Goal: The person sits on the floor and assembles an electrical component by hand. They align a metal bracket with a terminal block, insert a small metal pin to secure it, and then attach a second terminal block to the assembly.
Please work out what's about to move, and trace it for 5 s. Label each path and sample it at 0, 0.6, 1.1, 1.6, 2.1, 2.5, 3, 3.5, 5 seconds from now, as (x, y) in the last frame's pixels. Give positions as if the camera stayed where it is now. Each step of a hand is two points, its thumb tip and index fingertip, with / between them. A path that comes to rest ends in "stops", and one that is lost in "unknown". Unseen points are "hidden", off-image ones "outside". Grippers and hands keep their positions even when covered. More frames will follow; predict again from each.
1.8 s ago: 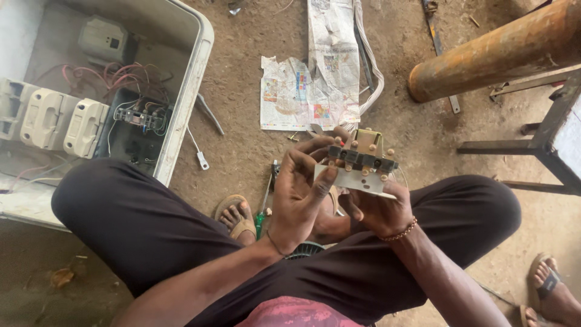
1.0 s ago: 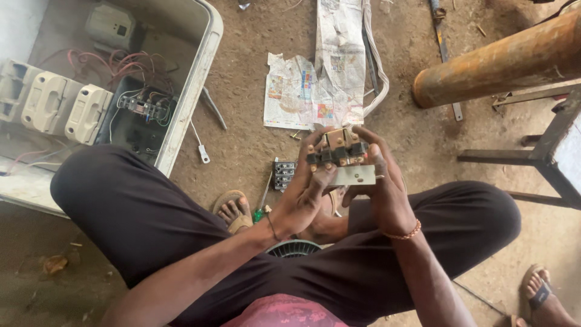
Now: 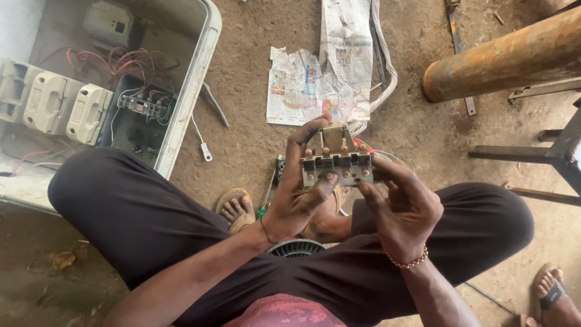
metal contactor assembly with black terminal strip: (337, 161) (230, 104) (226, 101) (242, 109) (277, 129) (283, 133) (287, 136) (287, 134) (283, 130)
left hand: (333, 177)/(320, 123) (206, 108)/(247, 82) (196, 115)/(251, 96) (231, 129)/(229, 74) (270, 147)/(260, 96) (278, 150)/(262, 95) (279, 154)/(268, 94) (267, 169)/(262, 97) (274, 153)/(269, 101)
right hand: (362, 184)/(377, 157) (330, 121)/(324, 117) (301, 127)/(298, 118) (317, 109)/(318, 103) (322, 141)/(320, 128) (324, 139)/(319, 133) (323, 141)/(313, 130) (322, 137)/(315, 127) (314, 148)/(309, 126)

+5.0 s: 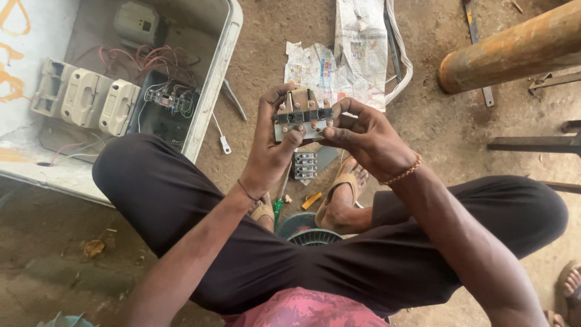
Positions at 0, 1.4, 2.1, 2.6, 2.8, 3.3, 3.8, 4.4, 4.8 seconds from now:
metal contactor assembly with black terminal strip: (303, 115) (318, 136) (316, 131) (274, 91) (258, 79) (278, 64) (295, 57) (288, 51) (287, 57)
left hand: (296, 135)/(289, 88) (341, 170)/(321, 120) (334, 158)/(303, 84) (301, 112)/(240, 56) (300, 106)/(220, 47) (315, 98)/(247, 33) (285, 66)/(268, 36) (291, 68)/(263, 34) (283, 72)/(259, 32)
right hand: (333, 133)/(327, 113) (353, 146)/(350, 128) (341, 153)/(319, 102) (343, 77)/(338, 70) (314, 123)/(300, 114) (304, 117)/(301, 112) (333, 72)/(345, 55) (289, 95)/(281, 87) (285, 97)/(278, 92)

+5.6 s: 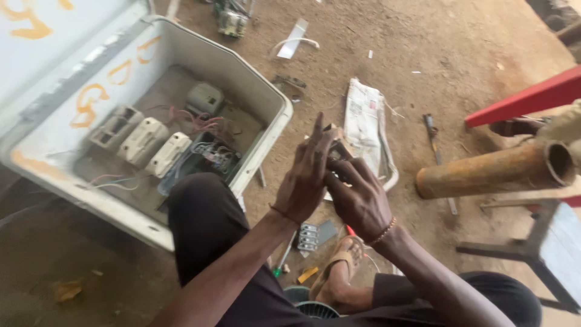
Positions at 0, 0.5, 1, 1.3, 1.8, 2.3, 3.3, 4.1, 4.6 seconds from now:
metal contactor assembly with black terminal strip: (338, 147) (331, 148) (325, 160) (324, 167) (329, 167) (348, 169) (349, 169) (334, 160) (324, 153)
left hand: (328, 161)/(330, 129) (325, 179)/(330, 149) (326, 186)/(333, 157) (335, 192)/(344, 165) (333, 197)/(341, 172) (342, 187)/(348, 173) (337, 178)/(345, 171) (333, 186)/(326, 157) (322, 186)/(311, 153)
right hand: (337, 186)/(327, 175) (333, 197)/(323, 186) (306, 200)/(307, 180) (302, 203)/(303, 186) (311, 203)/(307, 190) (349, 210)/(339, 194) (344, 211)/(339, 196) (308, 203)/(309, 198) (273, 201)/(275, 197)

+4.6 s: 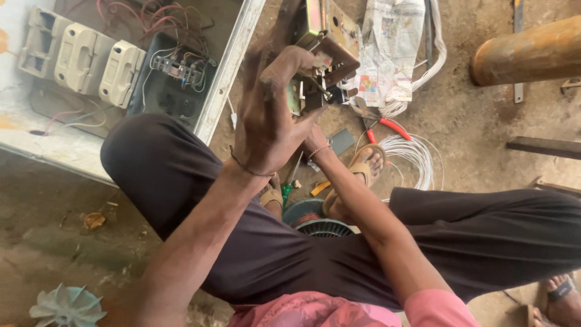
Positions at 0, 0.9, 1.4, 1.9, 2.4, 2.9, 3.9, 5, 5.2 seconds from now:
metal contactor assembly with black terminal strip: (327, 53) (323, 42) (316, 46) (322, 44) (324, 51) (319, 83) (316, 95) hidden hidden
small metal pin: hidden hidden hidden hidden hidden hidden (405, 45) (367, 53) (366, 32)
left hand: (331, 103)/(301, 60) (320, 66)/(302, 26) (321, 74)/(307, 35) (312, 76)/(311, 33) (319, 69)/(321, 40) (328, 80)/(340, 64) (336, 110)/(338, 85) (356, 70)/(349, 58) (351, 66)/(350, 63)
right hand: (279, 113)/(280, 107) (390, 45)/(392, 42) (338, 79)/(345, 61) (321, 89)/(315, 70) (391, 40)/(391, 33) (414, 35)/(419, 50) (405, 50)/(398, 46) (369, 35)/(346, 32) (370, 34)/(355, 33)

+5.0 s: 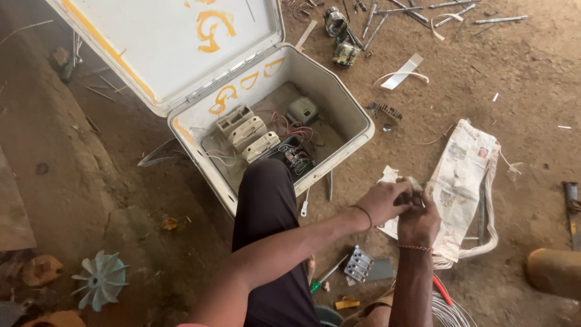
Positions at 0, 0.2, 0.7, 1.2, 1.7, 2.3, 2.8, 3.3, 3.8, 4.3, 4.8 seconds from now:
small metal pin: (423, 202) (426, 188) (435, 192) (445, 196) (424, 189) (424, 186) hidden hidden hidden hidden hidden
left hand: (411, 208)/(409, 199) (408, 203)/(409, 202) (415, 197)/(420, 190) (415, 212)/(416, 207) (411, 178)/(409, 177) (415, 181)/(412, 177) (412, 188)/(418, 179) (412, 198)/(420, 191) (395, 194)/(389, 177) (409, 225)/(371, 207) (406, 222)/(385, 205)
right hand: (427, 191)/(411, 183) (428, 191)/(417, 186) (451, 202)/(441, 196) (450, 202)/(429, 185) (434, 196)/(435, 194) (428, 191)/(431, 192) (424, 199)/(418, 200) (427, 199)/(412, 187) (432, 194)/(428, 189) (432, 194)/(426, 185) (427, 212)/(423, 212)

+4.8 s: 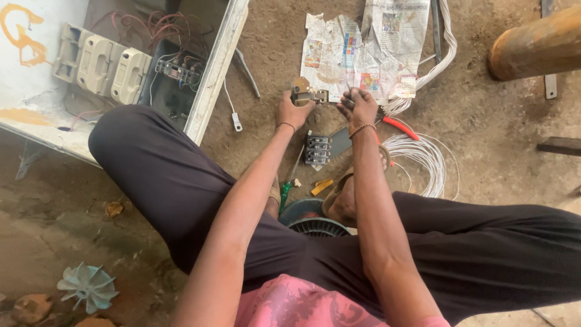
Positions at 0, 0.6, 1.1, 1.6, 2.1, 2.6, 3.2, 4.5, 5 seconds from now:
metal contactor assembly with black terminal strip: (309, 94) (334, 96) (352, 112) (343, 136) (341, 138) (333, 133) (316, 123) (306, 114) (303, 114)
left hand: (333, 84)/(304, 73) (332, 96)/(355, 47) (366, 116)/(398, 90) (343, 136)/(394, 122) (357, 120)/(343, 100) (346, 119)/(336, 99) (329, 99)/(318, 78) (314, 88)/(307, 74) (310, 89)/(304, 76)
right hand: (351, 59)/(348, 60) (347, 76)/(342, 68) (363, 82)/(352, 85) (339, 113)/(342, 93) (338, 112)/(344, 91) (332, 114)/(336, 96) (309, 104)/(317, 86) (322, 69)/(327, 66) (301, 82)/(302, 76)

